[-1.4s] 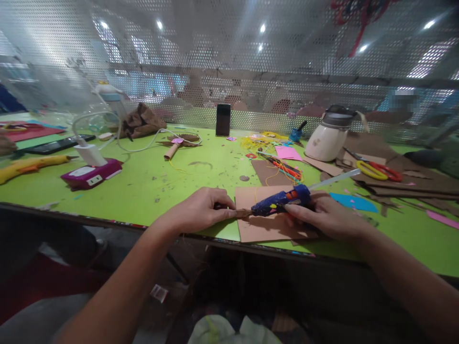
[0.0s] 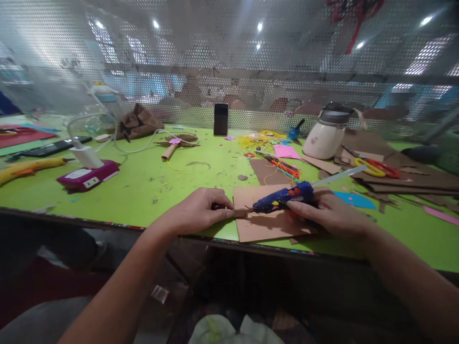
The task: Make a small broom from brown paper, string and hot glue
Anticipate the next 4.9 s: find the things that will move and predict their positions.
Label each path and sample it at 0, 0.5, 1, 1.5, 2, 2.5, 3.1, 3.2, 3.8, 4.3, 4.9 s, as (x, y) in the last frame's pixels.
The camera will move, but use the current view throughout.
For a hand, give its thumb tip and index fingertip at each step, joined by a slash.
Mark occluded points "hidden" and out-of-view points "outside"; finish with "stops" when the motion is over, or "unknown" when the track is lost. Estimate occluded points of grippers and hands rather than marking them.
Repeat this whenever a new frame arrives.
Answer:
blue hot glue gun: (288, 198) (292, 196) (311, 171) (325, 148) (298, 157) (281, 167) (289, 157) (291, 159) (298, 165) stops
tan paper sheet (broom handle): (273, 218) (273, 218) (273, 218) (273, 218) (273, 218) (273, 218) (273, 218) (273, 218) (264, 211) (263, 210) (263, 207)
left hand: (236, 213)/(235, 215) (237, 214)/(235, 215) (241, 214)/(236, 218) (235, 213)/(235, 217) (233, 211)/(236, 215) (233, 211)/(236, 215) (237, 213)/(236, 216) (237, 214)/(235, 217) (237, 213)/(238, 214) (237, 219)/(236, 219) (235, 225)/(234, 228)
right hand: (288, 207)/(296, 221) (291, 204)/(295, 217) (307, 174)/(299, 190) (327, 153)/(322, 147) (304, 161)/(302, 158) (285, 175)/(293, 176) (293, 165)/(296, 162) (294, 166)/(296, 162) (282, 209)/(281, 210) (272, 230)/(264, 234) (272, 226)/(264, 233)

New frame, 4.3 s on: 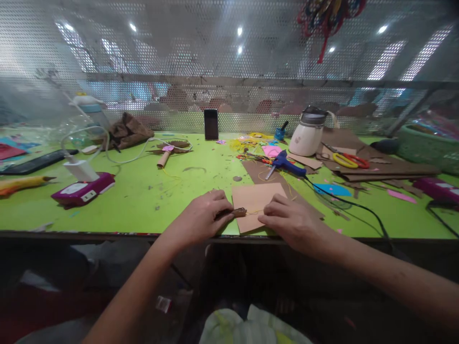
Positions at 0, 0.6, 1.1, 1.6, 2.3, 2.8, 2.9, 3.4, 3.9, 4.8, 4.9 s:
dark brown fringed paper roll (bristles): (238, 213) (240, 218) (239, 221) (238, 221) (238, 220) (239, 222) stops
yellow string: (255, 213) (254, 216) (256, 212) (255, 212) (269, 214) (269, 216) (269, 216) (255, 221) (252, 220) stops
left hand: (238, 215)/(236, 216) (236, 221)/(235, 224) (234, 225)/(232, 230) (233, 225)/(232, 230) (233, 224)/(237, 226) (232, 224)/(234, 228) (233, 224)/(235, 228) (233, 225)/(235, 229) (234, 225)/(233, 231) (240, 225)/(233, 228) (240, 223)/(234, 227)
right hand: (268, 222)/(261, 227) (268, 219)/(262, 226) (269, 220)/(263, 226) (264, 230)/(252, 213) (295, 206)/(302, 213) (317, 207)/(311, 208) (296, 221)/(292, 226) (271, 235)/(268, 234) (264, 235)/(262, 232) (264, 220)/(260, 228) (265, 221)/(260, 228)

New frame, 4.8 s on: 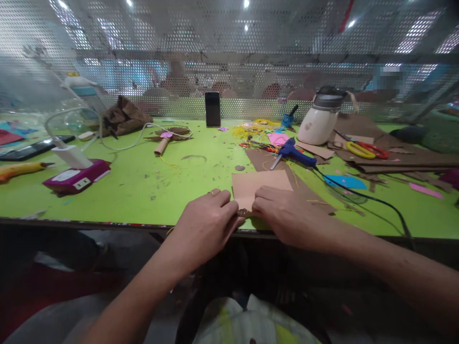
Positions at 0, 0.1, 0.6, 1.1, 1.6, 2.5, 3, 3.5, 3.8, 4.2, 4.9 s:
tan paper sheet (broom handle): (261, 191) (262, 191) (261, 191) (262, 191) (262, 189) (259, 188) (255, 189) (250, 193) stops
left hand: (240, 219)/(232, 221) (240, 217)/(233, 220) (241, 218)/(232, 222) (240, 213)/(231, 219) (241, 217)/(233, 220) (241, 213)/(232, 213) (238, 212)/(232, 215) (239, 213)/(230, 215) (239, 212)/(230, 214) (239, 213)/(231, 214) (239, 209)/(235, 212)
right hand: (266, 214)/(262, 221) (267, 214)/(262, 222) (272, 215)/(268, 223) (267, 208)/(269, 216) (264, 209)/(268, 215) (258, 206)/(262, 214) (257, 206)/(263, 211) (256, 203)/(262, 207) (255, 203)/(261, 206) (255, 202)/(265, 206) (255, 202)/(259, 205)

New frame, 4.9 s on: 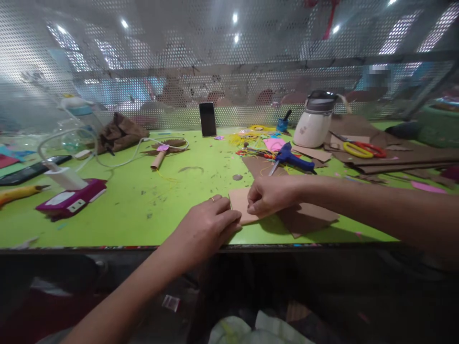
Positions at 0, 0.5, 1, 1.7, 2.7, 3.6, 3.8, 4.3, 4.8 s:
tan paper sheet (broom handle): (250, 204) (253, 202) (255, 199) (252, 200) (254, 198) stops
left hand: (240, 223)/(236, 226) (242, 223)/(239, 225) (241, 222)/(240, 222) (239, 215)/(236, 220) (243, 210)/(244, 214) (246, 210)/(243, 213) (247, 209)/(242, 211) (242, 209)/(237, 212) (239, 205)/(237, 207)
right hand: (255, 214)/(260, 216) (261, 207)/(263, 208) (266, 214)/(264, 217) (263, 209)/(263, 213) (267, 209)/(265, 207) (265, 205)/(262, 206) (264, 204)/(260, 205) (267, 201)/(266, 202) (270, 201)/(267, 198)

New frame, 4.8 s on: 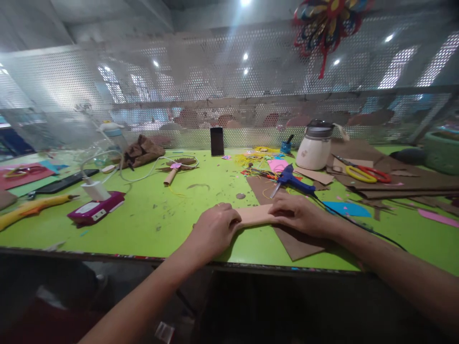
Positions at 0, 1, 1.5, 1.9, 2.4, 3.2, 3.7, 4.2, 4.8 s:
tan paper sheet (broom handle): (256, 215) (253, 216) (254, 214) (254, 212) (258, 211) (256, 210) (254, 211) (242, 218) (242, 222)
dark brown fringed paper roll (bristles): hidden hidden hidden hidden (199, 219) (198, 217) (197, 216) (208, 206) (222, 193)
left hand: (241, 223)/(240, 224) (233, 211)/(237, 207) (240, 218)/(238, 223) (240, 215)/(239, 220) (243, 216)/(241, 218) (242, 211)/(243, 214) (239, 213)/(236, 219) (231, 208)/(231, 212) (226, 231)/(243, 217)
right hand: (271, 220)/(269, 218) (269, 214)/(274, 222) (270, 212)/(270, 218) (272, 208)/(275, 215) (267, 205)/(274, 214) (268, 209)/(271, 214) (268, 210)/(273, 214) (255, 227)/(257, 231) (249, 236)/(248, 239)

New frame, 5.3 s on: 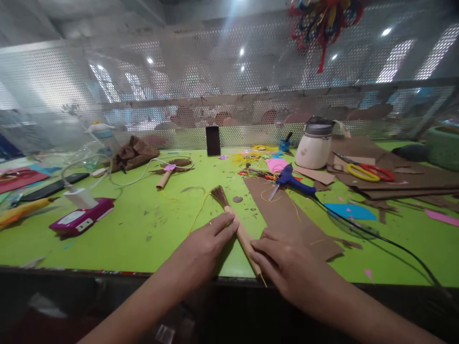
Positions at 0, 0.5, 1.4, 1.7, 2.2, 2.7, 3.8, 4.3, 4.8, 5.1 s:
tan paper sheet (broom handle): (244, 241) (252, 242) (250, 240) (243, 236) (239, 229) (237, 219) (228, 233) (234, 224) (236, 220) (237, 219)
dark brown fringed paper roll (bristles): (219, 197) (227, 195) (230, 190) (225, 194) (222, 198) (204, 169) (183, 168) (192, 160) (199, 157) (196, 158)
yellow string: (199, 212) (208, 207) (214, 202) (210, 202) (206, 206) hidden (159, 220) (171, 218) (176, 215) (180, 212)
left hand: (220, 242)/(243, 226) (231, 235)/(248, 225) (234, 235)/(248, 223) (237, 230)/(245, 225) (230, 227)/(233, 230) (238, 212)/(242, 211) (229, 224)/(233, 222) (231, 212)/(235, 211) (240, 217)/(240, 209) (241, 216)/(241, 209)
right hand: (256, 254)/(254, 262) (274, 259)/(267, 267) (257, 272)/(250, 247) (251, 265)/(239, 241) (252, 257)/(244, 251) (258, 266)/(236, 239) (254, 274)/(242, 253) (249, 260)/(249, 243) (249, 257)/(244, 246) (253, 254)/(248, 241)

